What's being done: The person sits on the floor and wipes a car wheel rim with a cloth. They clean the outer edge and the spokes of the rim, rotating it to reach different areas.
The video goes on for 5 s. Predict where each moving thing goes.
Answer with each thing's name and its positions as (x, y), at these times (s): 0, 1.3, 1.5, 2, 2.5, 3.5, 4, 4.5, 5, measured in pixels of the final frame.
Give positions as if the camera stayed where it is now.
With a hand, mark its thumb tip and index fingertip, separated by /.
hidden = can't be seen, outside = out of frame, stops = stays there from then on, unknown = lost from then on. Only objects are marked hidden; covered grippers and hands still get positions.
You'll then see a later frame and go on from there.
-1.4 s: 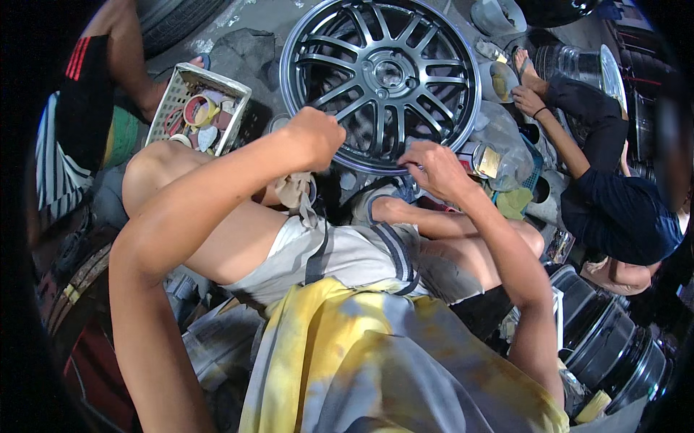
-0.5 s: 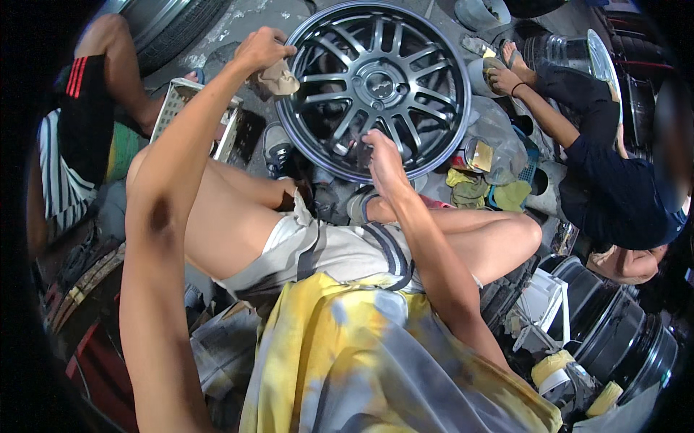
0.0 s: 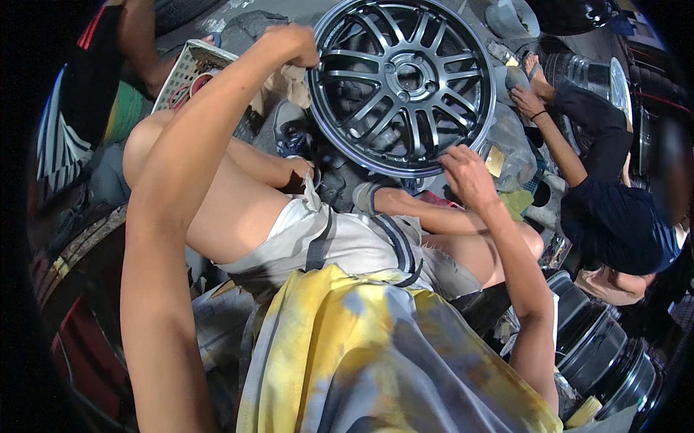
beige cloth: (284, 87) (304, 37) (295, 36) (290, 36) (291, 41) (221, 39) (214, 68) (270, 201) (294, 237)
small dark grey sandpaper piece: (445, 158) (395, 155) (394, 154) (379, 160) (449, 152) (366, 158) hidden hidden hidden
left hand: (318, 60)/(296, 43) outside outside outside outside outside (275, 2)/outside (316, 178)/(332, 154) (333, 203)/(353, 171)
right hand: (448, 171)/(443, 162) (399, 172)/(394, 163) (396, 172)/(388, 165) (394, 171)/(384, 163) (458, 168)/(450, 161) (365, 169)/(359, 163) (402, 183)/(396, 169) (402, 186)/(400, 175) (401, 190)/(397, 178)

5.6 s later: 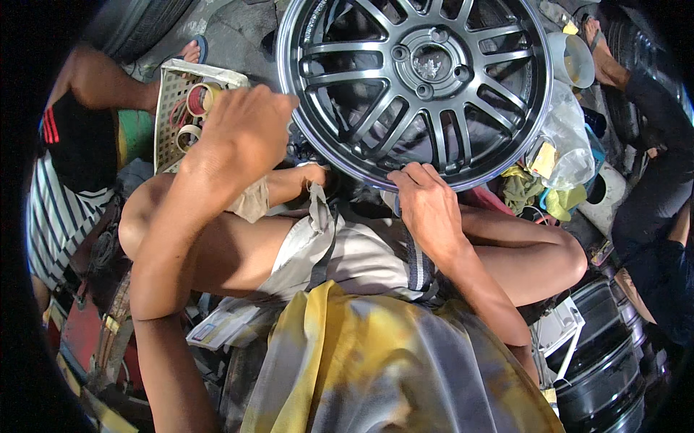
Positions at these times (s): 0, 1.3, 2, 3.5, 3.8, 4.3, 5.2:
dark grey multi-spoke wheel rim: (426, 67) (426, 66) (418, 46) (412, 53) stops
beige cloth: (245, 199) (298, 146) (297, 32) (281, 135) (288, 137) (267, 122) (290, 135)
small dark grey sandpaper piece: (397, 202) (539, 99) (443, 119) (441, 150) (387, 148) (428, 139) (494, 127)
left hand: (275, 125)/(291, 96) (330, 110)/(302, 114) (291, 4)/outside (330, 145)/(330, 144) (339, 151)/(339, 147) (334, 135)/(331, 129) (339, 146)/(339, 143)
right hand: (400, 190)/(395, 180) (545, 107)/(542, 99) (454, 110)/(439, 114) (438, 177)/(435, 166) (406, 165)/(399, 151) (356, 140)/(353, 129) (507, 146)/(501, 136)

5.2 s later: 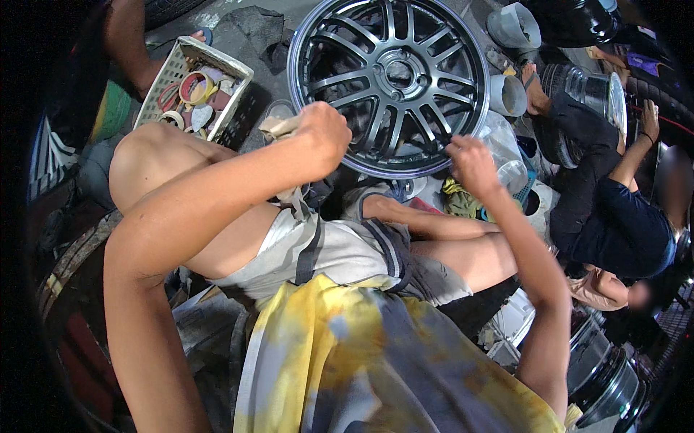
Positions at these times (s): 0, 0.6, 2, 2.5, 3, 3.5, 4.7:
beige cloth: (280, 130) (296, 165) (227, 28) (209, 39) (225, 46) (219, 59) (214, 55)
small dark grey sandpaper piece: (445, 144) hidden hidden (363, 155) (428, 164) hidden hidden
left hand: (322, 146)/(320, 144) (332, 127)/(312, 132) outside outside outside outside outside
right hand: (455, 158)/(450, 151) (471, 75)/(469, 76) (389, 178)/(381, 167) (361, 167)/(352, 159) (434, 180)/(425, 170) (479, 138)/(472, 133) (419, 11)/(416, 2)

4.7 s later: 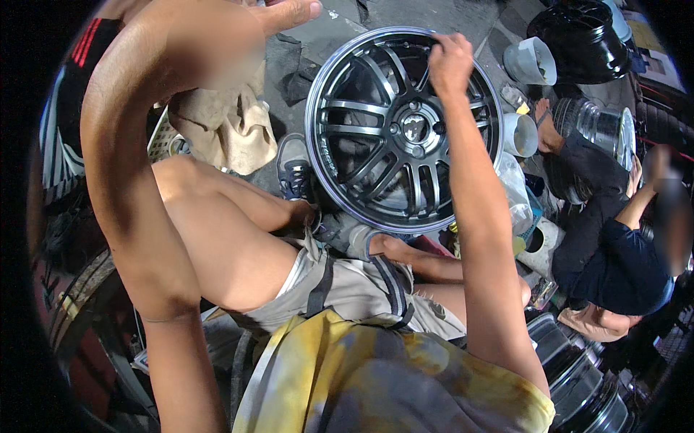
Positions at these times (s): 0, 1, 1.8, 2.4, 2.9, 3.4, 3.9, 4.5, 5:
beige cloth: (226, 124) (217, 123) (267, 84) (297, 78) (279, 91) (267, 89) (270, 92) (249, 101) (220, 105)
left hand: (325, 13)/(269, 22) (304, 6)/(257, 22) (352, 2)/outside (373, 10)/outside (353, 8)/(316, 0) (343, 7)/(303, 1) (351, 9)/(307, 0) (359, 28)/(308, 15) (348, 26)/(300, 16)
right hand: (437, 48)/(434, 38) (363, 47)/(357, 37) (494, 192)/(494, 184) (380, 211)/(377, 203) (370, 225)/(383, 207) (369, 223)/(383, 203) (369, 207)/(365, 199) (369, 208)/(360, 196) (335, 179)/(328, 168)

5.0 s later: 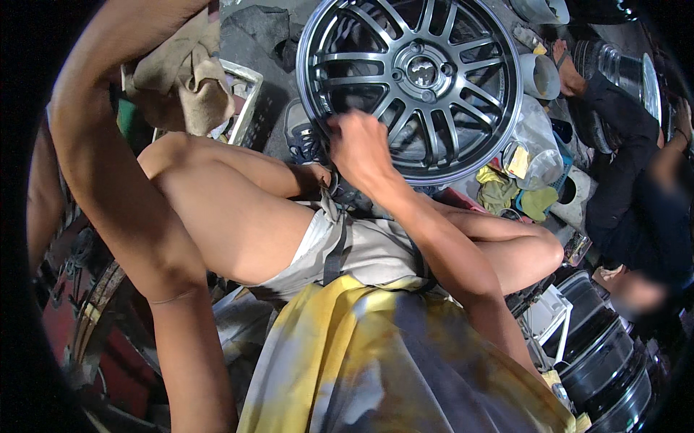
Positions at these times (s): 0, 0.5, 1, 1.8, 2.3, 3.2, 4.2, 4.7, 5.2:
beige cloth: (184, 81) (245, 81) (463, 37) (308, 80) (492, 154) outside (508, 125) (457, 142) (372, 98)
small dark grey sandpaper piece: hidden (362, 51) outside hidden hidden hidden hidden hidden (455, 94)
left hand: outside (311, 4)/outside outside unknown
right hand: (343, 136)/(334, 126) (376, 45)/(376, 31) (395, 35)/outside (312, 103)/(316, 80) (492, 168)/(502, 153) outside (498, 126)/(513, 125) (470, 143)/(474, 137) (468, 66)/(453, 57)

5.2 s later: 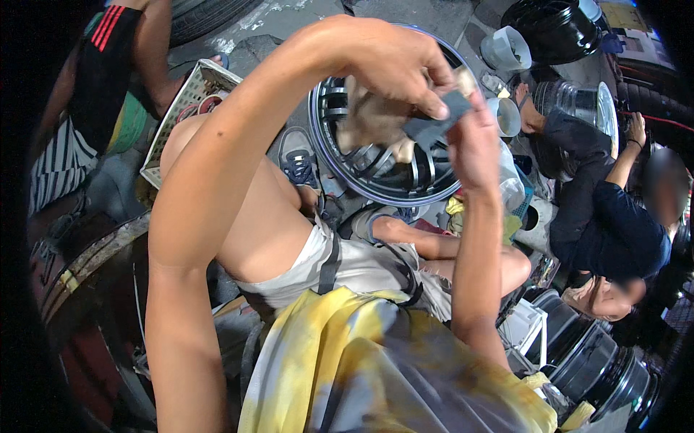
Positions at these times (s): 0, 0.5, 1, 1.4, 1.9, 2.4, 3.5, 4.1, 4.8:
beige cloth: (377, 121) (423, 116) (382, 60) (321, 113) (357, 58) (376, 89) (406, 138) (293, 79) (384, 7)
small dark grey sandpaper piece: (439, 121) (482, 111) (488, 182) (472, 190) (472, 196) (470, 195) (471, 189) (468, 162) (434, 179)
left hand: (440, 113)/(428, 97) (468, 104)/(459, 90) (365, 59)/(379, 43) (310, 122)/(342, 95) (342, 76)/(348, 56) (361, 94)/(382, 84) (385, 141)/(405, 141) (317, 67)/(290, 61) (398, 12)/outside
right hand: (448, 102)/(437, 96) (489, 114)/(491, 96) (493, 185)/(498, 180) (475, 192)/(480, 189) (471, 195)/(469, 187) (464, 191)/(465, 181) (466, 188)/(468, 178) (469, 155)/(464, 156) (438, 171)/(432, 170)

